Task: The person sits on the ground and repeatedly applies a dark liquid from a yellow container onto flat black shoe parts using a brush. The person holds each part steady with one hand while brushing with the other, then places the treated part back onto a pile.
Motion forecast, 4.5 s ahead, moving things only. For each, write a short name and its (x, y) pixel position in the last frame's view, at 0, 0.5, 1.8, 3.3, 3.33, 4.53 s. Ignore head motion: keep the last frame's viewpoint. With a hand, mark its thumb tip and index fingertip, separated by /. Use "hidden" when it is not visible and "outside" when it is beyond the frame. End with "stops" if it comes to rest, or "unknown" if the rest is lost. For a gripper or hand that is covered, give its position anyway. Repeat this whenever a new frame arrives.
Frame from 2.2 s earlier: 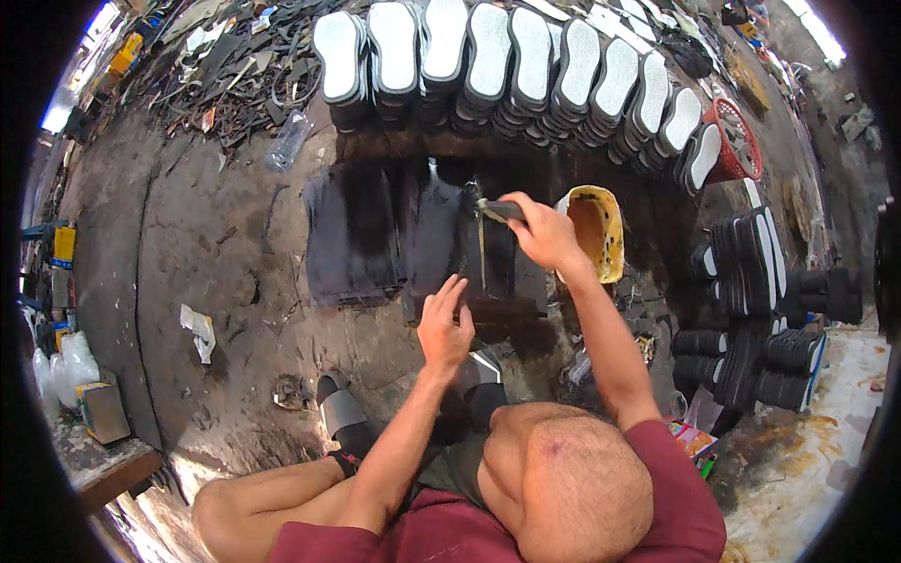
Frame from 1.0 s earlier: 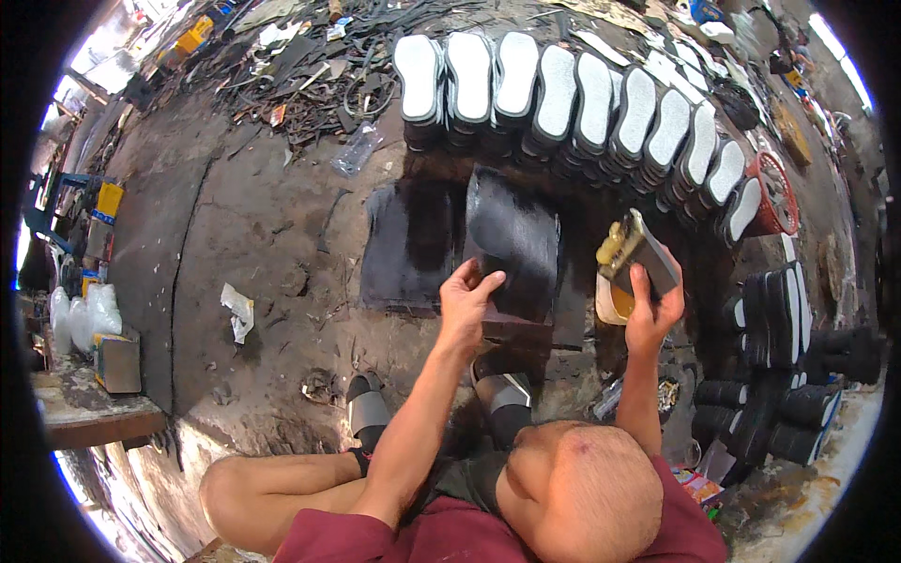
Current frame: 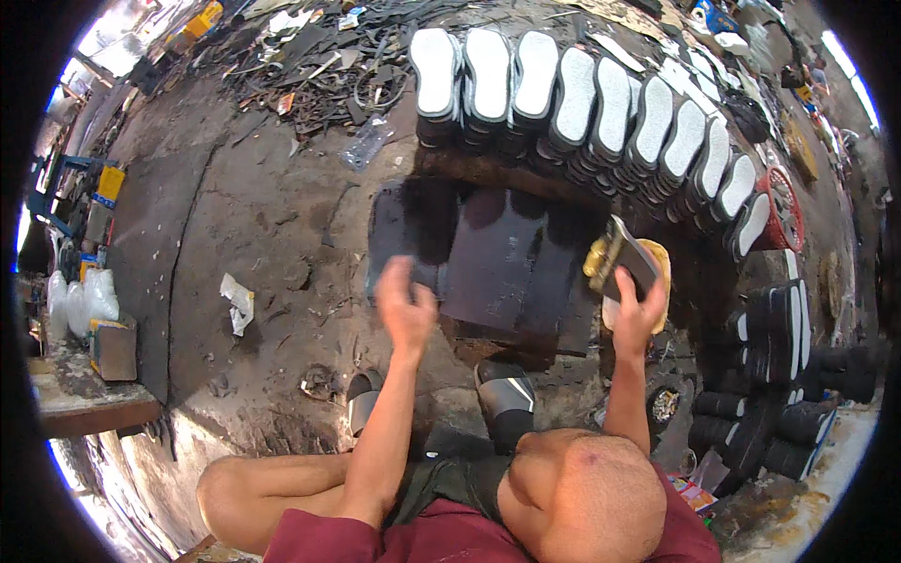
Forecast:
flat glue brush: (622, 260) (613, 224) (494, 240) (568, 250) (565, 252) (527, 225)
left hand: (418, 289)/(405, 262) (494, 324)/(513, 296) (527, 335)/(535, 303) (525, 341)/(535, 320) (525, 340)/(535, 319) (505, 335)/(511, 302)
right hand: (622, 266)/(637, 243) (615, 229)/(626, 206) (511, 246)/(498, 234) (575, 276)/(564, 260) (575, 274)/(567, 258) (541, 237)/(532, 222)

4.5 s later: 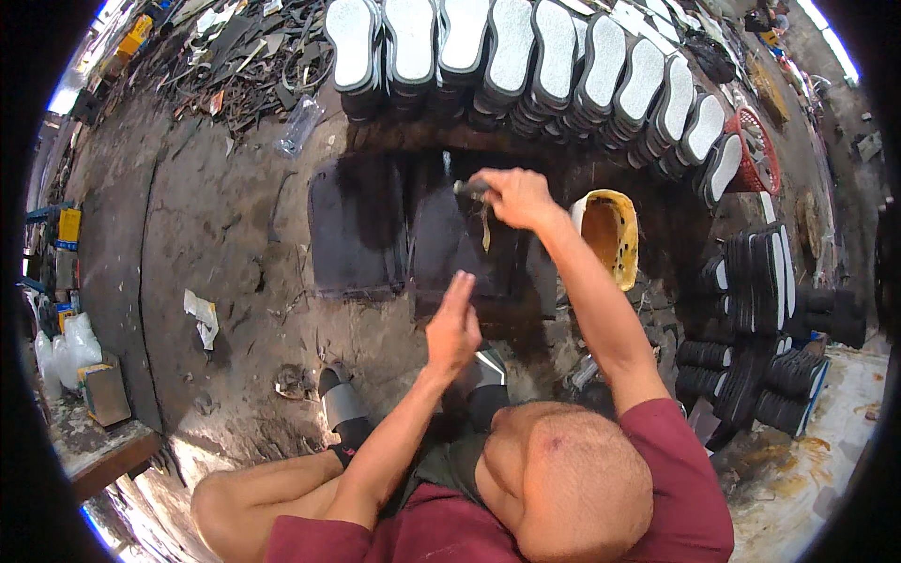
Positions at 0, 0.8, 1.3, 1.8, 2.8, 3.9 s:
flat glue brush: (473, 187) (630, 213) (449, 283) (483, 252) (515, 166) (466, 169)
black rubber sheet: (463, 228) (467, 225) (410, 151) (305, 147) (356, 231) (356, 231)
left hand: (464, 309)/(464, 273) (455, 284)/(469, 266) (344, 180)/(340, 171) (267, 127)/(265, 122) (472, 280)/(468, 233) (474, 297)/(479, 262)
right hand: (491, 198)/(479, 184) (619, 228)/(630, 199) (452, 286)/(448, 268) (485, 262)/(482, 243) (523, 175)/(523, 154) (479, 179)/(467, 164)

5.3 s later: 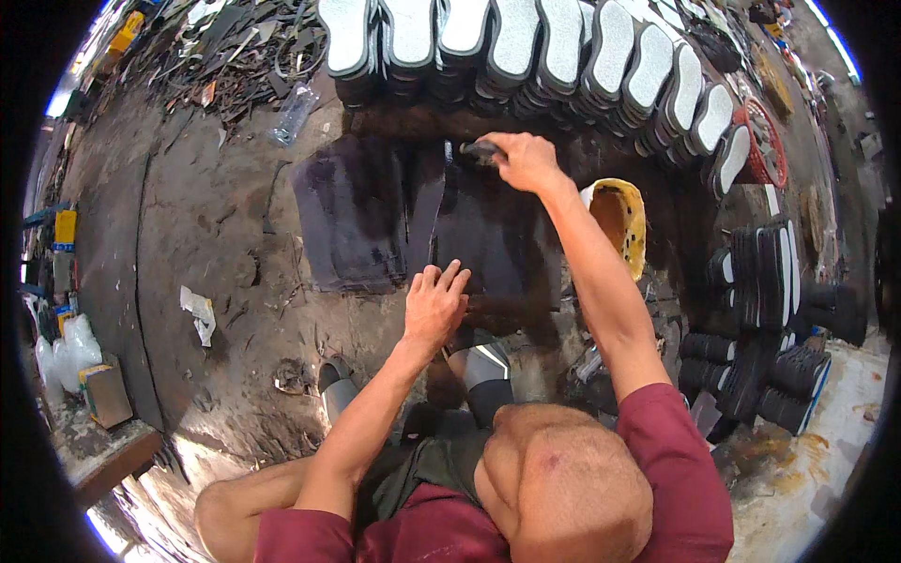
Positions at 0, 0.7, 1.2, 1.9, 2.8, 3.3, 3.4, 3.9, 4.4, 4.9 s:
flat glue brush: (480, 149) (554, 215) (517, 237) (676, 215) (689, 239) (497, 166) (499, 178) (409, 296) (424, 261) (518, 156)
black rubber sheet: (473, 220) (473, 220) (430, 145) (352, 215) stops
left hand: (461, 300)/(466, 272) (447, 295)/(458, 264) (367, 150)/(358, 145) (385, 284)/(381, 262) (452, 295)/(467, 261) (462, 310)/(476, 282) (467, 314)/(479, 287) (475, 310)/(487, 277) (501, 324)/(508, 290) (493, 301)/(509, 270)
right hand: (498, 161)/(481, 145) (547, 243)/(553, 214) (525, 238)/(526, 217) (663, 228)/(673, 209) (698, 248)/(702, 229) (511, 158)/(518, 140) (504, 183)/(513, 163) (433, 261)/(402, 272) (446, 267)/(426, 258) (520, 183)/(506, 158)

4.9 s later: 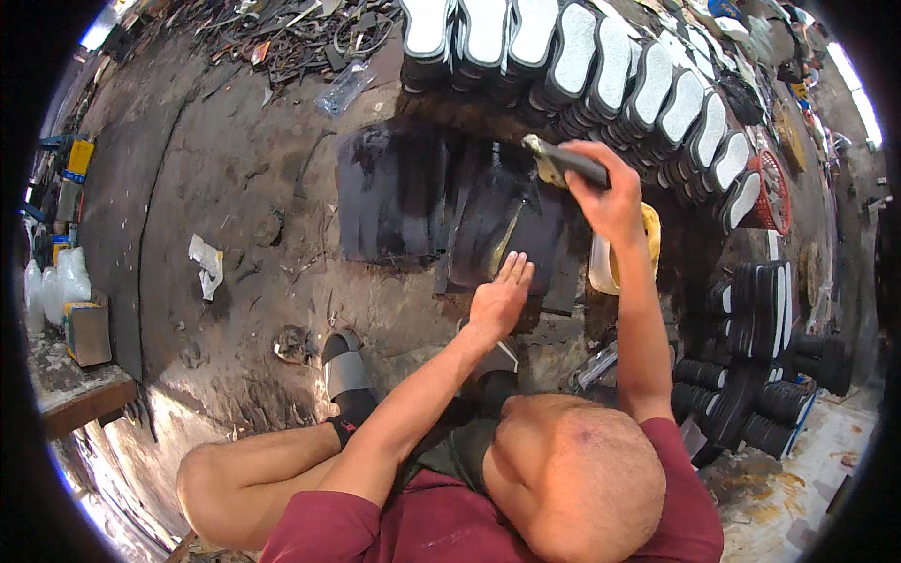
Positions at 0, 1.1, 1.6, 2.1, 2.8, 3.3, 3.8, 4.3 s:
flat glue brush: (566, 162) (500, 226) (496, 243) (511, 292) (565, 263) (539, 174) (481, 138) (503, 150)
black rubber sheet: (504, 220) (504, 220) (504, 220) (504, 220) (382, 194) (392, 193) stops
left hand: (511, 298)/(531, 270) (492, 294)/(518, 257) (439, 280)/(432, 262) (470, 259)/(450, 251) (340, 233)/(320, 226) (496, 292)/(508, 261) (493, 299)/(509, 271) (495, 285)/(515, 256)
right hand: (563, 186)/(556, 161) (529, 216)/(511, 198) (516, 248)/(497, 241) (514, 312)/(494, 301) (569, 277)/(570, 250) (545, 176)/(553, 160) (492, 154)/(489, 139) (511, 163)/(497, 148)

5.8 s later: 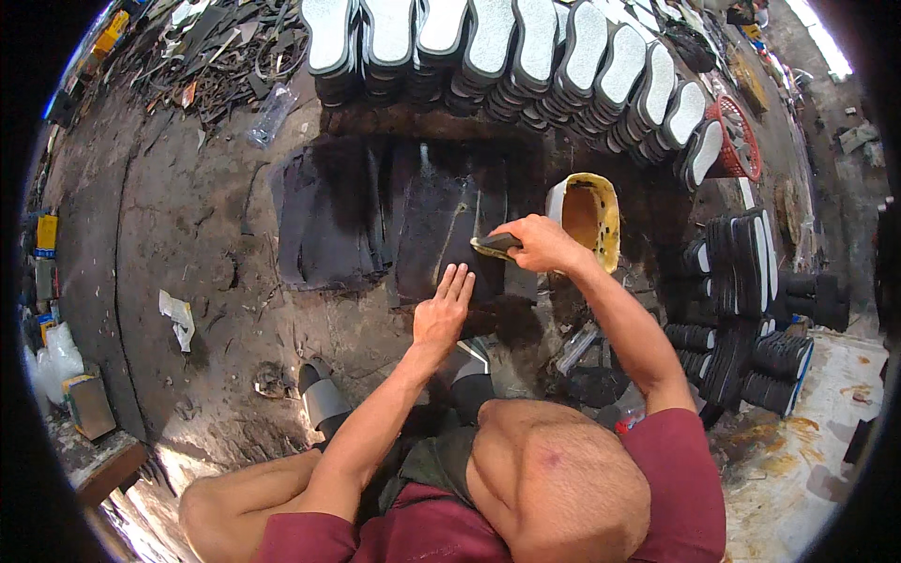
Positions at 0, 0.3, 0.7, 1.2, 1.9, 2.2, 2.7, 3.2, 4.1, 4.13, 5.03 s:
flat glue brush: (494, 245) (506, 218) (475, 288) (448, 165) (438, 299) (576, 213) (567, 233) (577, 236) (511, 168) (510, 162) (384, 291)
black rubber sheet: (449, 227) (449, 227) (449, 227) (449, 227) (449, 227) (453, 219) (420, 201) (328, 198) (327, 216) stops
left hand: (451, 301)/(468, 272) (444, 287)/(464, 255) (424, 287)/(429, 257) (461, 311)/(457, 269) (392, 311)/(387, 283) (435, 252)/(412, 235) (400, 219)/(393, 207) (319, 219)/(313, 205) (445, 263)/(405, 217) (446, 265)/(416, 218) (453, 307)/(462, 266)
right hand: (513, 239)/(495, 224) (507, 220)/(503, 196) (498, 297)/(479, 279) (470, 182)/(452, 171) (464, 305)/(450, 283) (568, 228)/(580, 202) (564, 247)/(580, 224) (572, 250)/(588, 230) (517, 181)/(527, 153) (512, 172)/(521, 147) (400, 266)/(375, 271)

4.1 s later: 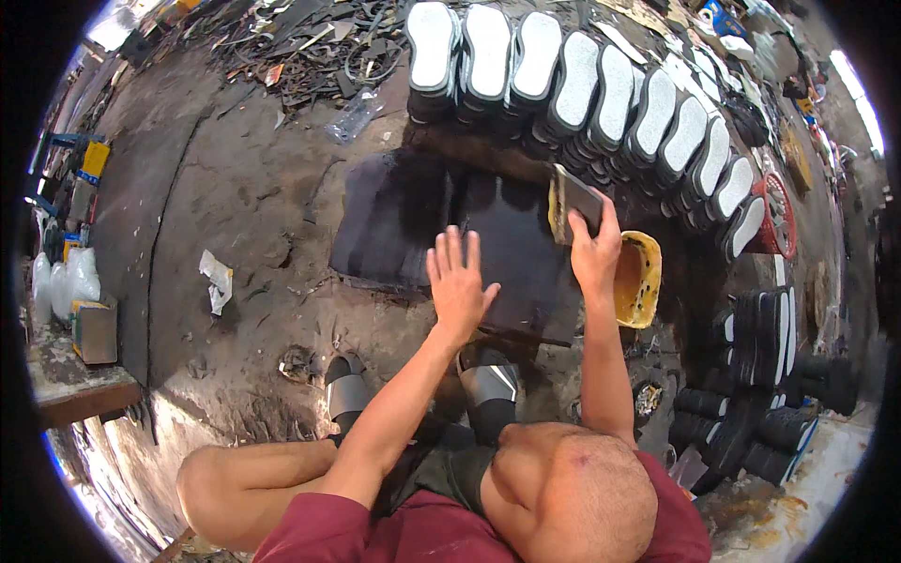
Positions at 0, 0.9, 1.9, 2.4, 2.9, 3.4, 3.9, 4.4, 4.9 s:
flat glue brush: (576, 204) (435, 300) (557, 211) (504, 194) (550, 247) (534, 265) (531, 200) (488, 270) (625, 238)
left hand: (497, 288)/(480, 238) (493, 329)/(509, 293) (524, 327)/(538, 301) (500, 326)/(523, 301) (496, 322)/(520, 294) (489, 300)/(514, 270) (499, 327)/(514, 290) (431, 267)/(433, 247) (482, 301)/(497, 269)
right hand: (577, 214)/(588, 193) (456, 280)/(430, 279) (554, 229)/(554, 206) (532, 199)/(511, 193) (559, 273)/(549, 254) (544, 273)/(538, 255) (543, 227)/(529, 205) (513, 279)/(493, 264) (609, 259)/(627, 235)

